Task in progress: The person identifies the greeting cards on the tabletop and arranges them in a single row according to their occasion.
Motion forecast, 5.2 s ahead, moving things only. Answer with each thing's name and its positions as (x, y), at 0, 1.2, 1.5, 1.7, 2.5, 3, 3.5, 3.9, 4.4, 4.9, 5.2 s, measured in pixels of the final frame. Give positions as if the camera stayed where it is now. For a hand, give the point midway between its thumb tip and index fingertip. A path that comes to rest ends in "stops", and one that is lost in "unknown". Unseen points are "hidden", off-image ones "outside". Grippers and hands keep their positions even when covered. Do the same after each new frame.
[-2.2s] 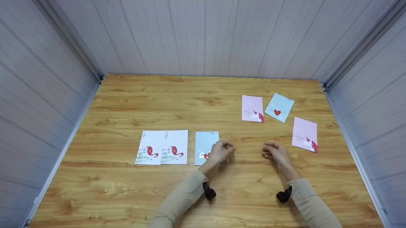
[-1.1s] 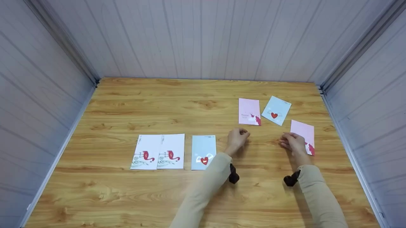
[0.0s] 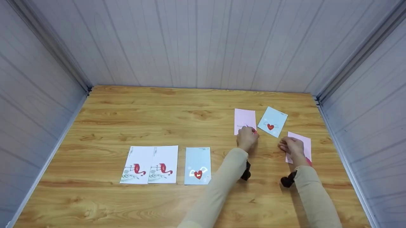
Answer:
light blue card with red heart: (273, 122) (273, 122) (273, 122) (272, 121) (273, 122) (273, 124) (271, 126) (268, 130) (258, 138) (251, 147) (244, 151)
left hand: (254, 133) (257, 129) (260, 128) (260, 127) (262, 131) (261, 133) (257, 136) (254, 141) (243, 151) (237, 159) (229, 166)
right hand: (281, 137) (280, 134) (280, 134) (279, 134) (280, 136) (281, 136) (280, 138) (278, 143) (269, 150) (260, 158) (254, 163)

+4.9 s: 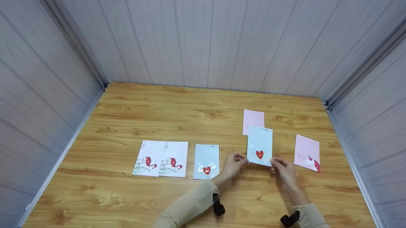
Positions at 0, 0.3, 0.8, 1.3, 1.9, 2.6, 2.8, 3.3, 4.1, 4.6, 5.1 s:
light blue card with red heart: (260, 146) (252, 150) (239, 157) (232, 162) (232, 163) (232, 164) (232, 164) (235, 164) stops
left hand: (245, 157) (238, 163) (225, 170) (219, 174) (219, 175) (217, 176) (217, 175) (219, 169) (227, 142) (233, 135) (242, 132)
right hand: (269, 158) (262, 162) (250, 168) (245, 171) (244, 172) (244, 173) (244, 173) (244, 173) (265, 152) (274, 143) (271, 138)

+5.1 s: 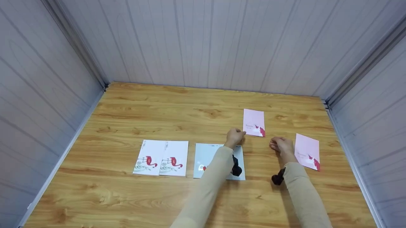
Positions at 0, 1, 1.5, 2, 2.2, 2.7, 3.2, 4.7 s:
pink unicorn card: (254, 123) (255, 123) (258, 123) (262, 123) (265, 125) (272, 134) (276, 145) (270, 164)
left hand: (242, 132) (243, 131) (245, 133) (249, 134) (251, 136) (259, 146) (264, 159) (260, 178)
right hand: (271, 137) (265, 134) (266, 133) (271, 135) (275, 137) (284, 149) (289, 161) (285, 177)

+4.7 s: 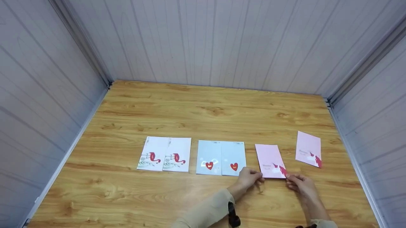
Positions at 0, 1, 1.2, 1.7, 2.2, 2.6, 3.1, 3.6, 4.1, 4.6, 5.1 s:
left hand: (261, 175) (258, 175) (258, 175) (257, 175) (257, 174) (260, 171) (270, 166) (282, 164) (291, 159) (295, 157) (298, 155)
right hand: (286, 174) (283, 174) (282, 174) (282, 175) (283, 176) (288, 174) (306, 170) (320, 166) stops

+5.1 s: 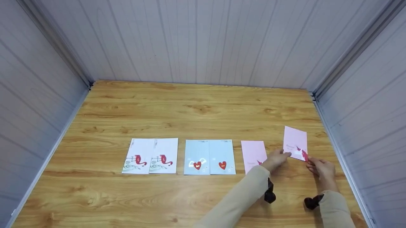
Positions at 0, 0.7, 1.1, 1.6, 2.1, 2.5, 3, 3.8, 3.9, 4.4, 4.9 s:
pink unicorn card: (296, 143) (296, 143) (296, 142) (296, 142) (296, 143) (291, 145) (286, 151) (281, 157) stops
left hand: (285, 150) (287, 152) (285, 153) (283, 155) (282, 155) (278, 159) (274, 167) (271, 171) stops
right hand: (308, 157) (306, 157) (306, 156) (308, 156) (308, 158) (304, 161) (300, 165) (297, 168) stops

